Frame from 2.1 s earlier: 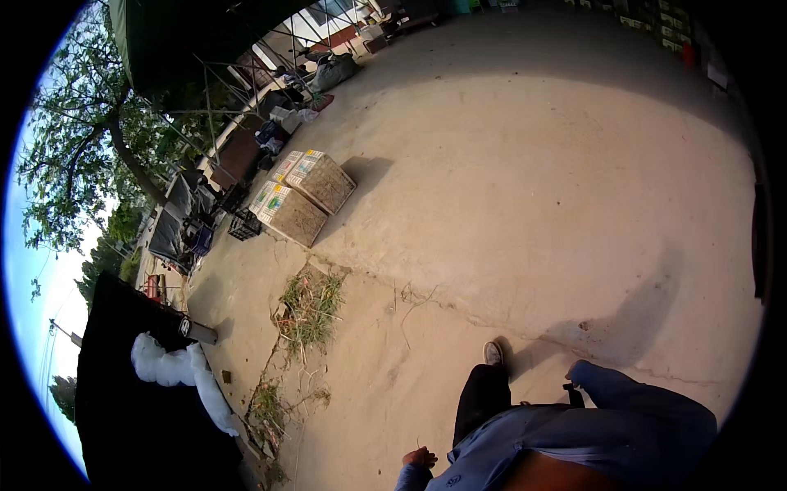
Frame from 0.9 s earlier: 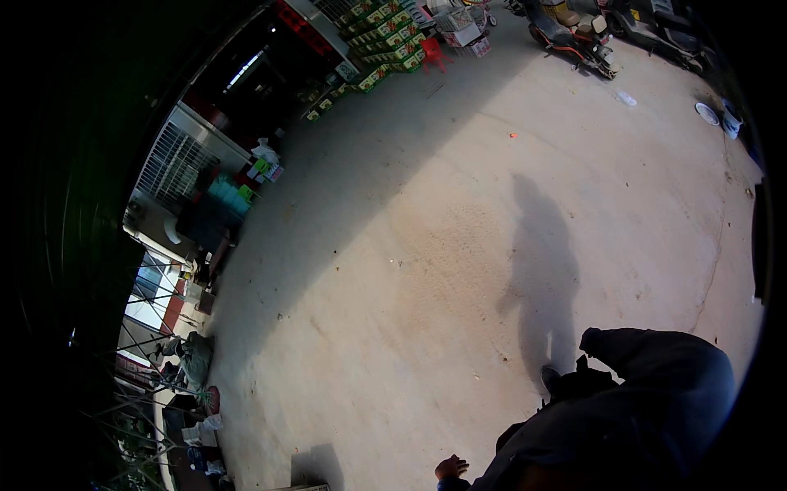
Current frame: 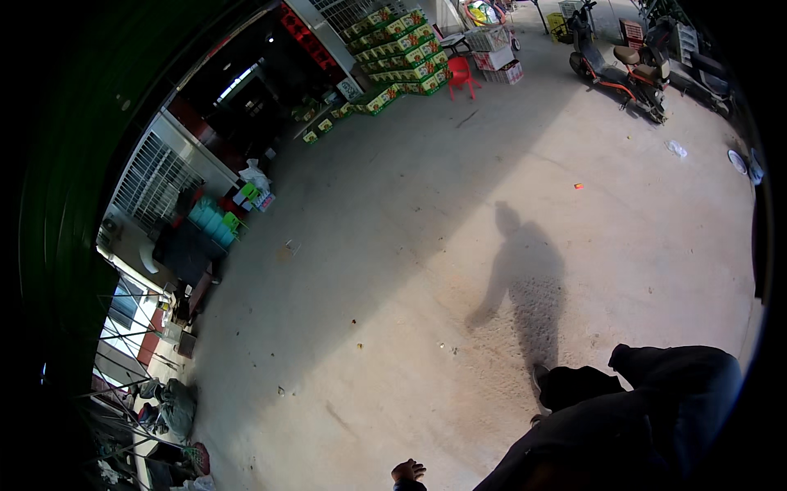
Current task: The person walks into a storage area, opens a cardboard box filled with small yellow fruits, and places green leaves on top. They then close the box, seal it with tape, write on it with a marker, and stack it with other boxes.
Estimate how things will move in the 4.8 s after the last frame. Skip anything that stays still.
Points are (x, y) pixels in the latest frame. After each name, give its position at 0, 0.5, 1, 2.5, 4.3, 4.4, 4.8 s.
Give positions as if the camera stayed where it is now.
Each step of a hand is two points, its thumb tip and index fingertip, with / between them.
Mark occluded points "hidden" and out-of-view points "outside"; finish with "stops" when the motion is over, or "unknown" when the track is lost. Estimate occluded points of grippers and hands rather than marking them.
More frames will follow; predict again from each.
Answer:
left hand: (414, 456)/(418, 459) (395, 387)/(402, 392) (360, 317)/(367, 322) (288, 200)/(290, 202) (277, 163)/(279, 164) (277, 163)/(279, 164) (275, 155)/(276, 157)
right hand: (611, 372)/(615, 372) (516, 294)/(521, 295) (465, 243)/(469, 243) (352, 177)/(354, 178) (304, 138)/(306, 139) stops

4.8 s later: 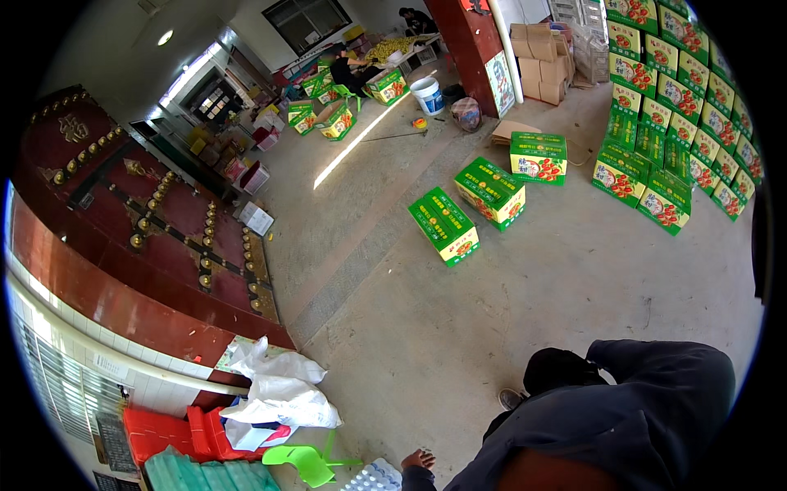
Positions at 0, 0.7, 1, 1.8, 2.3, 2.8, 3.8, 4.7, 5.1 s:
green cardboard box of yellow fruits: (336, 119) (336, 119) (336, 119) (336, 119) (336, 119) (336, 119) (336, 119) (329, 134) (331, 141)
clear plastic box liner: hidden hidden hidden hidden (328, 125) (328, 125) (328, 125) (332, 140) (334, 148)
left hand: (419, 450)/(425, 451) (347, 335)/(350, 340) (326, 297)/(330, 302) (296, 206)/(297, 210) (295, 188)/(298, 191) (290, 152)/(291, 155) (315, 131)/(316, 135) (325, 151)/(323, 152) (332, 163)/(330, 163)
right hand: (591, 366)/(593, 365) (435, 236)/(439, 239) (424, 216)/(427, 218) (373, 175)/(374, 178) (366, 150)/(369, 153) (355, 137)/(355, 138) (330, 127)/(333, 131) (340, 148)/(342, 148) (342, 154)/(345, 155)

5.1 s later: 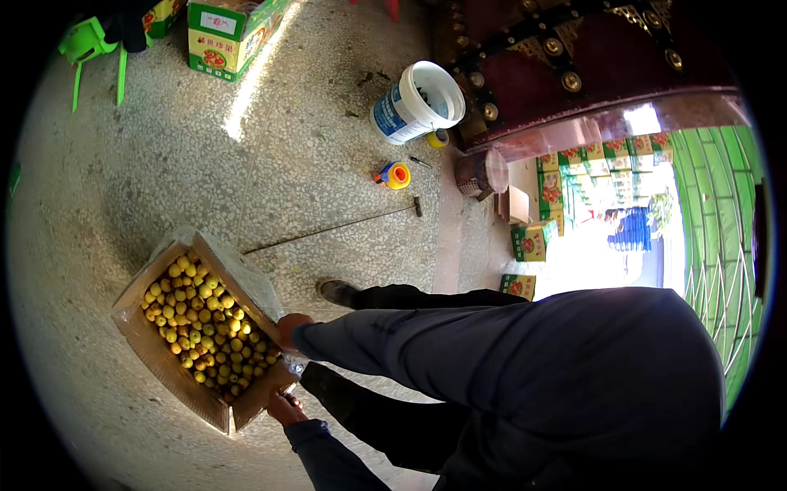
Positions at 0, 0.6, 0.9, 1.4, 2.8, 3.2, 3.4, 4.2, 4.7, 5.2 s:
green cardboard box of yellow fruits: (203, 328) (318, 330) (374, 310) (429, 265) (461, 258) (453, 263) stops
clear plastic box liner: (203, 328) (318, 330) (373, 310) (428, 265) (458, 256) (452, 263) (451, 264) (461, 259) (456, 265) (456, 265)
left hand: (275, 387)/(279, 397) (388, 346)/(393, 346) (436, 314)/(439, 315) (479, 275)/(481, 276) (503, 274)/(496, 278) (493, 277)/(495, 275) (493, 278)/(495, 277) (505, 285)/(509, 284) (520, 331)/(512, 327) (519, 320)/(526, 310)
right hand: (286, 342)/(285, 337) (384, 303)/(381, 299) (425, 279)/(424, 275) (477, 243)/(478, 238) (441, 205)/(432, 197) (427, 210)/(417, 208) (425, 213)/(416, 208) (443, 212)/(431, 212) (379, 84)/(378, 81) (361, 95)/(360, 95)

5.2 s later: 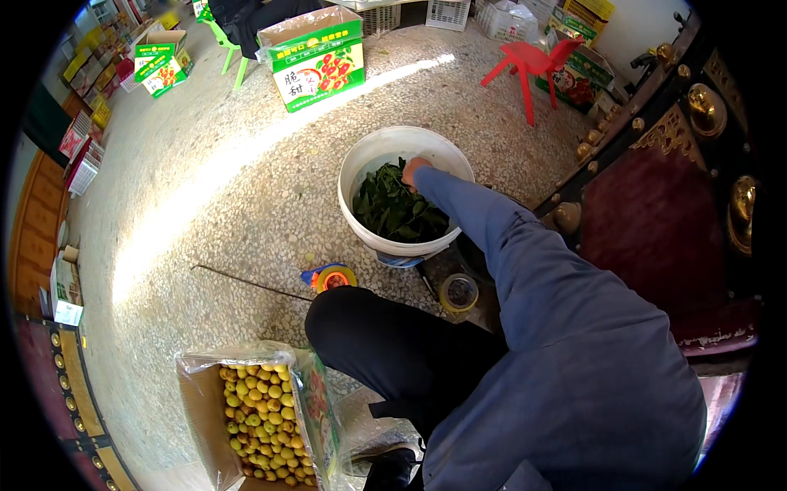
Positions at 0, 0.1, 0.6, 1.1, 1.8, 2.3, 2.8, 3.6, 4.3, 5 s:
sprig of green leaves: hidden hidden hidden (402, 144) (402, 177) (405, 210) (399, 216) (412, 153) (222, 471) (251, 448)
left hand: outside outside outside outside outside outside outside outside outside (254, 478)/(265, 475)
right hand: (405, 182)/(408, 184) (400, 181)/(405, 185) (396, 177)/(403, 175) (398, 122)/(406, 123) (395, 154)/(396, 152) (410, 215)/(408, 204) (412, 218)/(409, 215) (401, 124)/(398, 111) (207, 430)/(203, 426) (240, 278)/(250, 262)

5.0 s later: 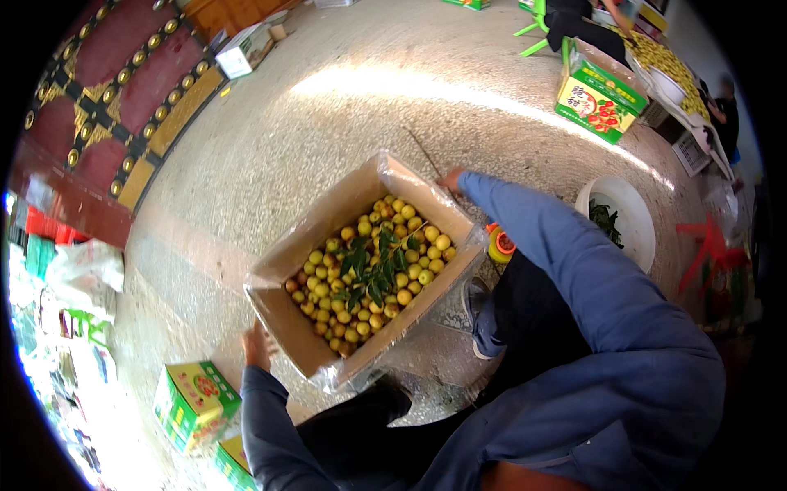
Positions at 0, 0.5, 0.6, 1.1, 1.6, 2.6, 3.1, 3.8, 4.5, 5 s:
green cardboard box of yellow fruits: (365, 270) (337, 288) (333, 287) (343, 283) stops
clear plastic box liner: (365, 273) (341, 282) (338, 280) (351, 289) (353, 297) (351, 305) (359, 275) (335, 312) stops
left hand: (256, 319)/(263, 327) (249, 325)/(248, 322) (233, 320)/(231, 313) (279, 338)/(277, 340) (289, 337)/(283, 332) (280, 343)/(279, 337) (300, 304)/(286, 302) outside outside outside
right hand: (433, 182)/(446, 181) (361, 183)/(361, 184) (346, 177)/(343, 175) (395, 247)/(388, 241) (394, 235)/(384, 230) (386, 216)/(383, 214) (393, 224)/(380, 212) (395, 149)/(393, 141) stops

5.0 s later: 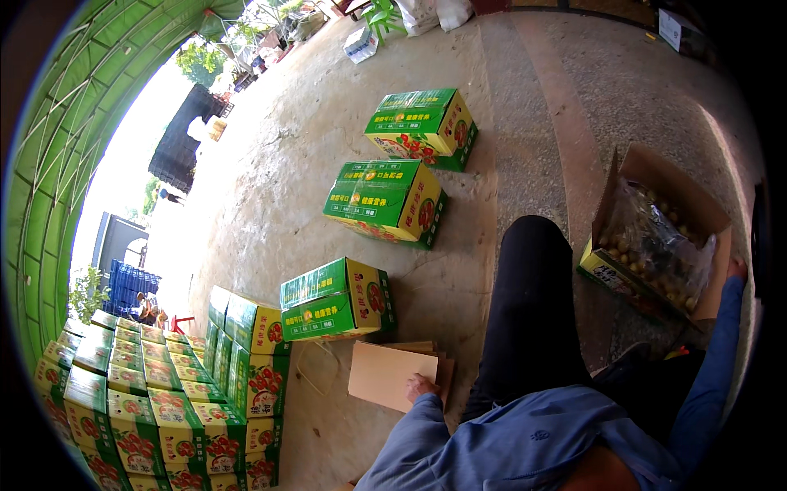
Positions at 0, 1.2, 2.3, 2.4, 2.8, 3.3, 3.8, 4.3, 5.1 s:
flat brown cardboard sheet: (391, 376) (703, 259) (680, 244) (712, 244) (661, 250) (670, 236) stops
left hand: (433, 383)/(420, 377) (627, 199)/(636, 195) (666, 247)/(670, 213) (658, 249)/(662, 217) (646, 253)/(646, 230) (649, 168)/(637, 153) (640, 254)/(636, 241) (635, 245)/(638, 203) (641, 270)/(628, 283)
right hand: (734, 256)/(736, 254) (714, 256)/(715, 244) (690, 275)/(698, 250) (685, 277)/(694, 252) (685, 275)/(697, 249) (678, 291)/(690, 257) (674, 287)/(684, 256) (669, 255)/(674, 242) (701, 214)/(711, 195)

